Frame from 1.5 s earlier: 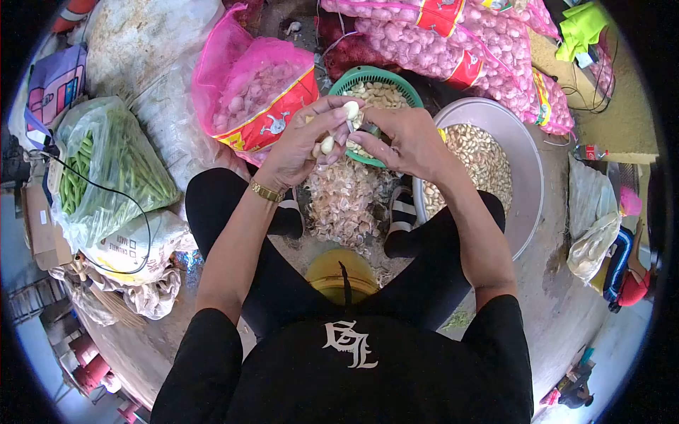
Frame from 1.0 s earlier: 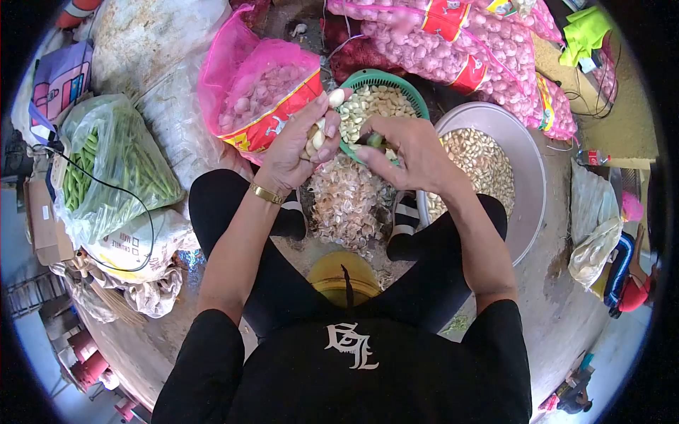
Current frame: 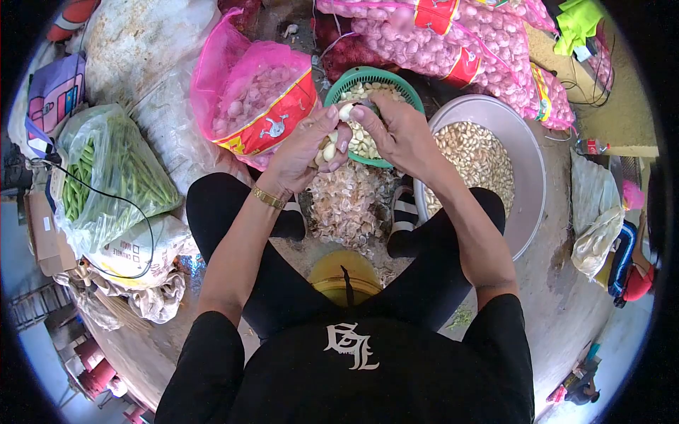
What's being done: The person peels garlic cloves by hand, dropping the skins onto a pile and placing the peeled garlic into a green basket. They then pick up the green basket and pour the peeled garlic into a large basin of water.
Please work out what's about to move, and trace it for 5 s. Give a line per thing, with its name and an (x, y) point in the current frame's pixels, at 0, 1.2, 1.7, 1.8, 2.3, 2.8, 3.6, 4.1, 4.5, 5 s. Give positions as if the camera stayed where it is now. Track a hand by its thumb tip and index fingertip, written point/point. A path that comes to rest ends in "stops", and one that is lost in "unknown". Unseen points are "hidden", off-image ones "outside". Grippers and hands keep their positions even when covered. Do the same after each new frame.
small knife with yellow-green handle: (380, 114) (387, 111) (385, 112) (386, 112) (386, 106) (391, 119) (369, 118) (353, 117) (352, 118) (359, 119)
garlic clove: (346, 111) (343, 105) (337, 100) (336, 101) (334, 99) (341, 101) (324, 97) stops
handful of garlic cloves: (327, 152) (326, 153) (325, 140) (325, 139) (323, 138) (325, 142) (311, 140) stops
left hand: (330, 106)/(354, 115) (321, 105)/(345, 117) (337, 106)/(342, 96) (337, 107)/(341, 101) (331, 104)/(340, 104) (333, 105)/(343, 92) (305, 97)/(327, 98) (302, 98)/(316, 116) (303, 96)/(319, 114) (307, 99)/(325, 102)
right hand: (354, 113)/(366, 109) (350, 117)/(355, 101) (347, 111)/(346, 103) (352, 105)/(350, 96) (351, 99)/(350, 96) (352, 98)/(349, 103) (352, 114)/(343, 82) (341, 122)/(329, 83) (342, 118)/(330, 83) (341, 116)/(328, 88)

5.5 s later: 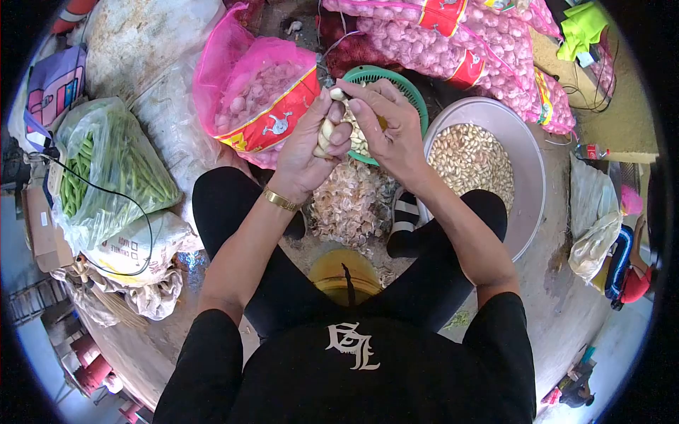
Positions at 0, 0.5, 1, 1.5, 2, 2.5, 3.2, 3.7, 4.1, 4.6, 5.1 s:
small knife with yellow-green handle: (380, 121) (378, 122) (389, 117) (386, 114) (387, 112) (403, 112) (400, 147) (404, 111) (395, 123) (374, 153) (374, 123)
garlic clove: (336, 94) (341, 99) (343, 102) (347, 106) (352, 110) (325, 101) hidden hidden hidden hidden hidden
handful of garlic cloves: (325, 139) (324, 138) (324, 138) (326, 138) (331, 141) (310, 138) (349, 130) (345, 127) (322, 127) (310, 124) (332, 134)
left hand: (318, 94)/(336, 104) (324, 95)/(346, 98) (322, 94)/(341, 109) (332, 97)/(346, 111) (347, 103)/(362, 108) (321, 101)/(343, 94) (372, 103)/(369, 91) (350, 97)/(366, 100) (327, 100)/(339, 99) (309, 94)/(326, 97) (337, 103)/(341, 116)
right hand: (354, 106)/(343, 84) (369, 92)/(350, 89) (356, 116)/(355, 93) (362, 122)/(363, 104) (362, 120)/(371, 111) (379, 114)/(377, 109) (374, 165)/(376, 159) (373, 115)/(379, 103) (366, 130)/(364, 117) (346, 173)/(341, 161) (341, 133)/(348, 136)

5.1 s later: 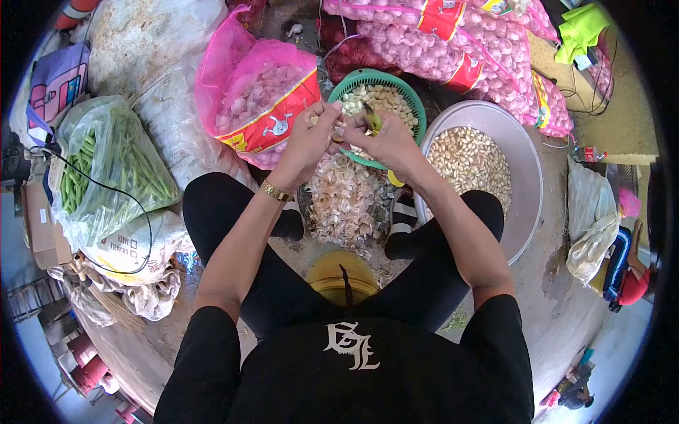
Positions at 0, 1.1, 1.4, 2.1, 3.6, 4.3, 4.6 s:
small knife with yellow-green handle: (373, 124) (385, 116) (384, 115) (376, 122) (373, 154) (402, 125) (403, 122)
garlic clove: (339, 124) (352, 111) (352, 118) (351, 123) (319, 93) (355, 106) (357, 107)
handful of garlic cloves: (332, 135) (321, 141) (322, 144) (323, 146) (304, 140) (325, 147) (328, 149)
left hand: (337, 104)/(341, 117) (338, 105)/(349, 108) (340, 108)/(349, 121) (342, 112)/(348, 124) (313, 99)/(324, 86) (345, 112)/(354, 95) (349, 113)/(359, 98)
right hand: (341, 133)/(348, 137) (364, 113)/(367, 105) (362, 119)/(368, 111) (355, 127)/(356, 125) (348, 166)/(356, 149) (368, 110)/(360, 109) (369, 108)/(363, 112)

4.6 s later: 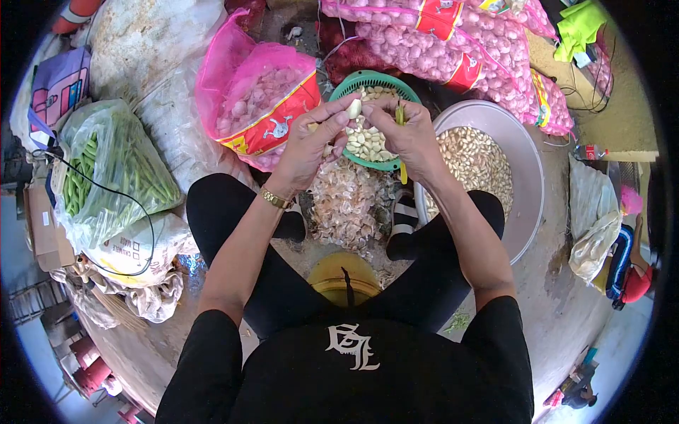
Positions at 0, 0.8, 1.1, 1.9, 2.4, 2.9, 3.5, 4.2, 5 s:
small knife with yellow-green handle: (400, 123) (394, 120) (390, 116) (380, 108) (371, 115) (368, 116) (381, 108) (378, 109) (378, 124)
garlic clove: (354, 108) (352, 103) (342, 101) (341, 98) (335, 96) (333, 97) (334, 98) (338, 103) (344, 106)
handful of garlic cloves: (327, 151) (333, 144) (335, 141) (339, 143) (335, 142) (334, 142) stops
left hand: (347, 115)/(357, 99) (346, 106)/(357, 96) (330, 103)/(349, 96) (331, 104)/(350, 93) (324, 103)/(341, 91) (321, 103)/(339, 91) (318, 99)/(341, 100) (325, 104)/(341, 111) (329, 100)/(344, 114)
right hand: (367, 109)/(361, 113) (364, 106)/(360, 110) (356, 107)/(351, 111) (351, 100)/(349, 106) (347, 109)/(349, 103) (343, 112)/(346, 103) (349, 98)/(349, 97) (360, 111)/(355, 98) (372, 132)/(361, 111)

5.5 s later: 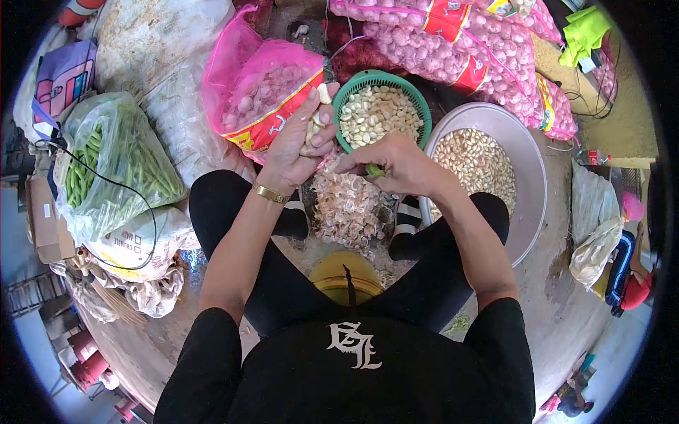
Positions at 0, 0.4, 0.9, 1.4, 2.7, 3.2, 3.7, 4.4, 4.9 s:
small knife with yellow-green handle: (376, 171) (391, 123) (373, 114) (385, 109) (389, 111) (391, 115) (389, 117) (382, 171) (392, 168)
garlic clove: (324, 93) (336, 100) (342, 100) (343, 100) (352, 106) (353, 103) (340, 100) (353, 82) hidden
handful of garlic cloves: (312, 134) (318, 143) (331, 142) (328, 140) (340, 137) (339, 136) (328, 137) (341, 124) (355, 122)
left hand: (311, 91)/(336, 90) (322, 100)/(344, 97) (331, 102)/(346, 106) (331, 101)/(343, 107) (343, 103)/(353, 113) (345, 100)/(356, 101) (330, 99)/(351, 96) (341, 84)/(365, 77) (355, 82)/(376, 94)
right hand: (365, 173)/(357, 167) (350, 117)/(353, 107) (351, 118)/(353, 106) (356, 99)/(357, 103) (360, 97)/(359, 101) (362, 100)/(359, 105) (358, 107)/(356, 111) (366, 187)/(360, 169) (372, 192)/(382, 183)

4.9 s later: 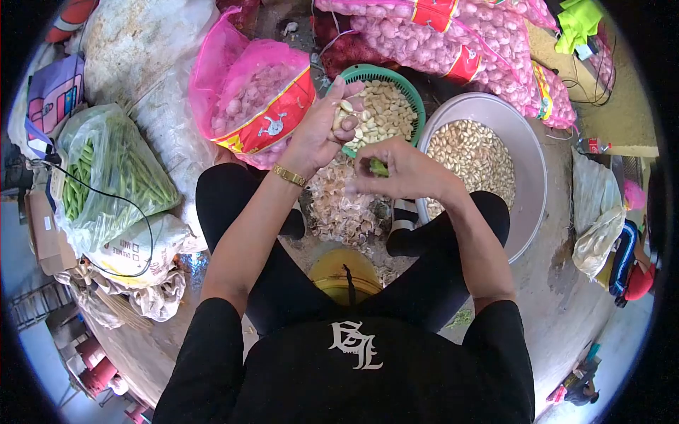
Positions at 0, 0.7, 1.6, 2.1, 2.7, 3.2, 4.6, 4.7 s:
small knife with yellow-green handle: (379, 167) (359, 135) (356, 121) (348, 119) (348, 113) (342, 129) (371, 119) (369, 127)
garlic clove: (346, 106) (324, 128) (323, 116) (327, 114) (329, 108) (324, 110) (330, 107) (326, 103)
handful of garlic cloves: (339, 121) (315, 141) (301, 145) (308, 146) (304, 148) (299, 143) (307, 146) (305, 143)
left hand: (337, 80)/(360, 90) (314, 100)/(337, 112) (312, 107)/(333, 109) (316, 105)/(337, 109) (312, 106)/(329, 109) (310, 102)/(320, 99) (325, 112)/(330, 98) (319, 107)/(326, 92)
right hand: (359, 193)/(369, 183) (340, 144)/(334, 124) (332, 129)/(346, 113) (329, 129)/(341, 111) (329, 119)/(346, 111) (331, 141)/(345, 126) (340, 114)/(344, 109) (337, 127)/(344, 119)

